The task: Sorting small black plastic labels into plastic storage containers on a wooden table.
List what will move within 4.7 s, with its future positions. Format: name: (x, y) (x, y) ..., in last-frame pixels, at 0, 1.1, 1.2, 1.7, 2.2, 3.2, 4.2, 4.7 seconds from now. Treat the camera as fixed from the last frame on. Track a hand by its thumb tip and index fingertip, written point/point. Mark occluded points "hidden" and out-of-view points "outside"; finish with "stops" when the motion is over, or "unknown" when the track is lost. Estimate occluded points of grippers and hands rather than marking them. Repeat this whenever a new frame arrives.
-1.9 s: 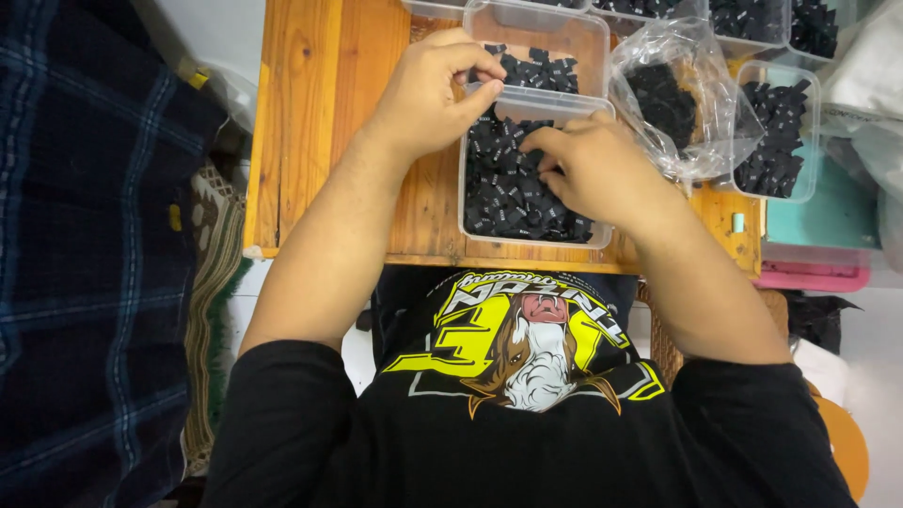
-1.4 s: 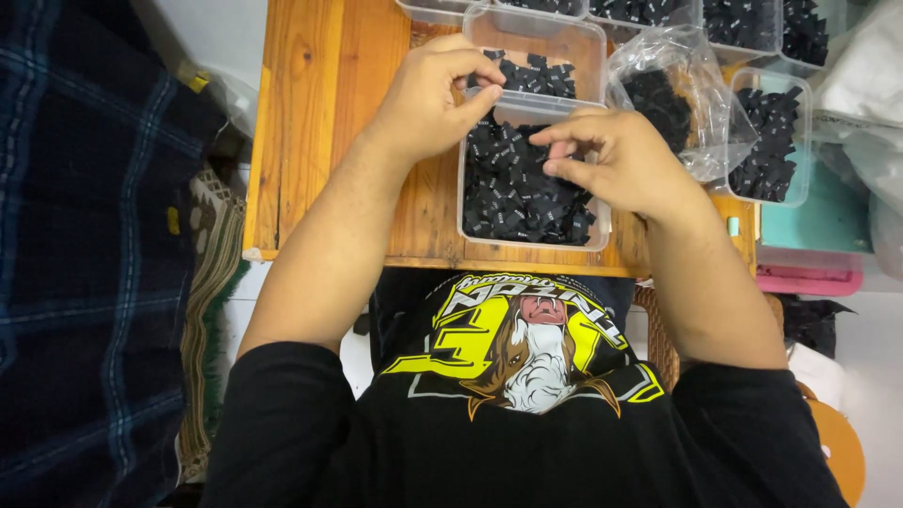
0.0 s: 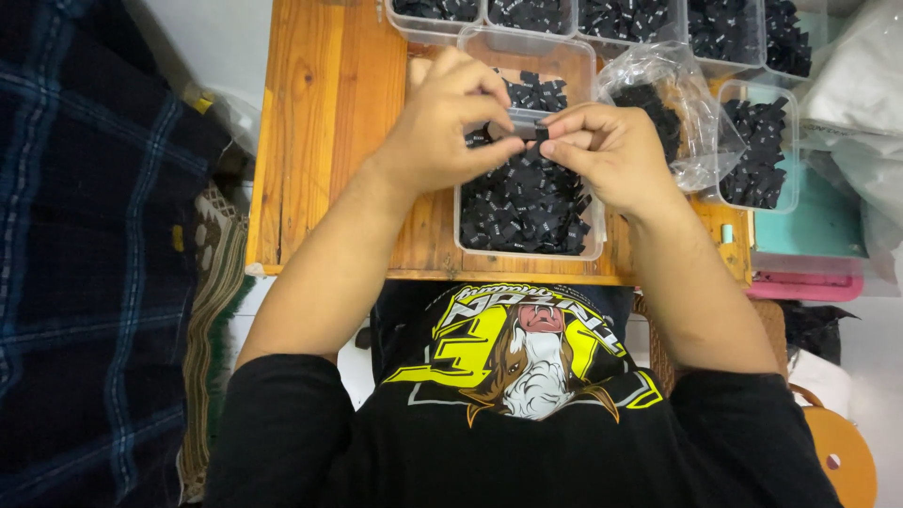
small black label: (540, 134) (532, 147) (531, 146) (555, 114) hidden hidden hidden hidden
left hand: (524, 145)/(506, 140) (534, 175)/(527, 144) (536, 170)/(527, 146) (523, 150)/(515, 150) (523, 137)/(514, 138) (513, 121)/(518, 107) (498, 102)/(505, 95) (498, 104)/(504, 101)
right hand: (541, 147)/(545, 135) (539, 152)/(539, 98) (539, 150)/(541, 96) (556, 110)/(561, 63) (565, 68)/(569, 32) (533, 159)/(520, 142) (567, 101)/(565, 75) (512, 192)/(510, 176)

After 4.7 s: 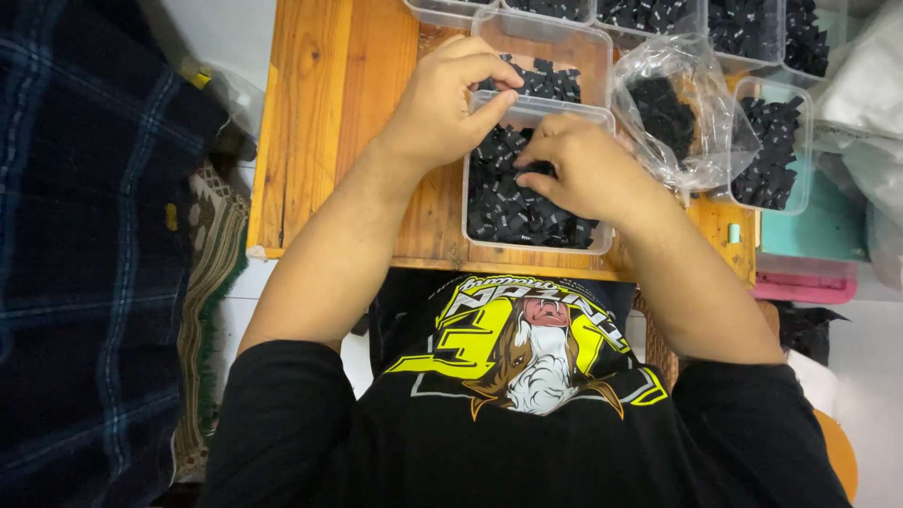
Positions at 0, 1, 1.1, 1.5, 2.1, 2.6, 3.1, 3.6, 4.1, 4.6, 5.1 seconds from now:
small black label: hidden hidden hidden hidden hidden hidden (534, 134) (571, 76) hidden hidden hidden
right hand: (520, 182)/(518, 166) (574, 86)/(579, 81) (576, 88)/(578, 80) (563, 115)/(554, 91) (516, 176)/(519, 168) (504, 194)/(495, 182) (532, 142)/(537, 134) (572, 81)/(573, 47) (551, 107)/(550, 102) (523, 163)/(527, 160) (512, 172)/(497, 152)

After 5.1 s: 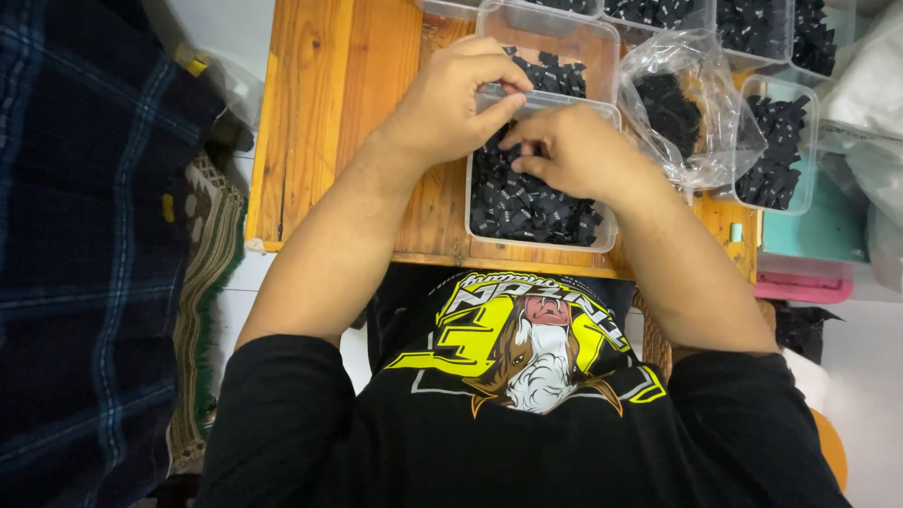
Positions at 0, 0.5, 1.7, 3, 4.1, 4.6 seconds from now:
small black label: hidden (527, 136) (570, 71) hidden hidden hidden
left hand: (520, 94)/(524, 93) (519, 94)/(525, 93) (533, 147)/(525, 144) (541, 345)/(545, 350) (489, 321)/(483, 325) (539, 122)/(535, 116)
right hand: (516, 168)/(501, 147) (526, 147)/(539, 143) (576, 74)/(579, 78) (544, 185)/(533, 171) (518, 204)/(511, 200) (538, 178)/(529, 170)

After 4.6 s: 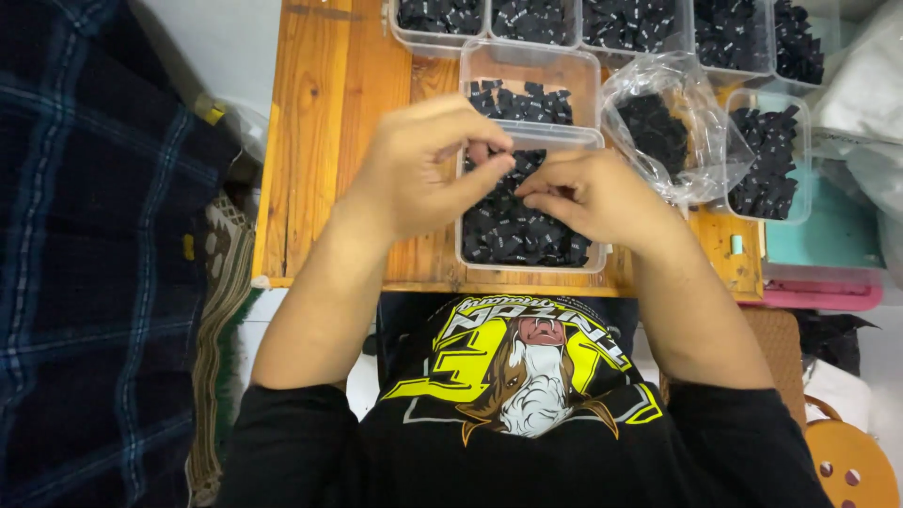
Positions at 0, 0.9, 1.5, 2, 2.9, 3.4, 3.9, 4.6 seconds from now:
small black label: hidden (513, 148) (505, 148) (510, 156) (526, 161) (516, 101) (515, 97) hidden
left hand: (512, 157)/(508, 151) (500, 155)/(503, 136) (493, 147)/(500, 145) (498, 150)/(503, 154) (532, 171)/(522, 162) (513, 107)/(511, 106) (507, 98)/(515, 97) (488, 184)/(487, 184)
right hand: (527, 205)/(518, 196) (570, 100)/(564, 96) (529, 202)/(508, 173) (520, 185)/(520, 180) (534, 166)/(530, 159) (536, 176)/(540, 134) (545, 186)/(534, 157) (533, 194)/(535, 179)

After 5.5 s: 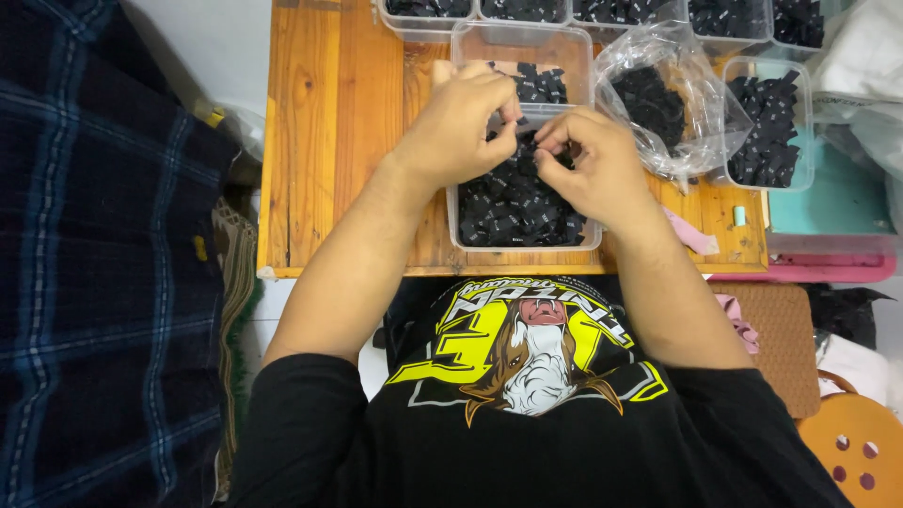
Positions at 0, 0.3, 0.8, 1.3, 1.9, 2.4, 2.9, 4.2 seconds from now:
small metal thread snips: hidden hidden hidden hidden (649, 214) (688, 150) (680, 140) (680, 140)
small black label: hidden (527, 137) (531, 136) (538, 117) (639, 120) (687, 112) (687, 119) (685, 127)
left hand: (508, 126)/(502, 128) (520, 129)/(526, 137) (527, 135)/(524, 142) (530, 111)/(538, 89) (632, 115)/(646, 98) (680, 111)/(699, 84) (682, 114)/(699, 90) (682, 122)/(700, 97)
right hand: (540, 154)/(545, 155) (538, 152)/(542, 152) (535, 146)/(539, 142) (597, 198)/(614, 198) (639, 223)/(649, 194) (694, 159)/(685, 146) (687, 151)/(676, 139) (686, 151)/(677, 139)

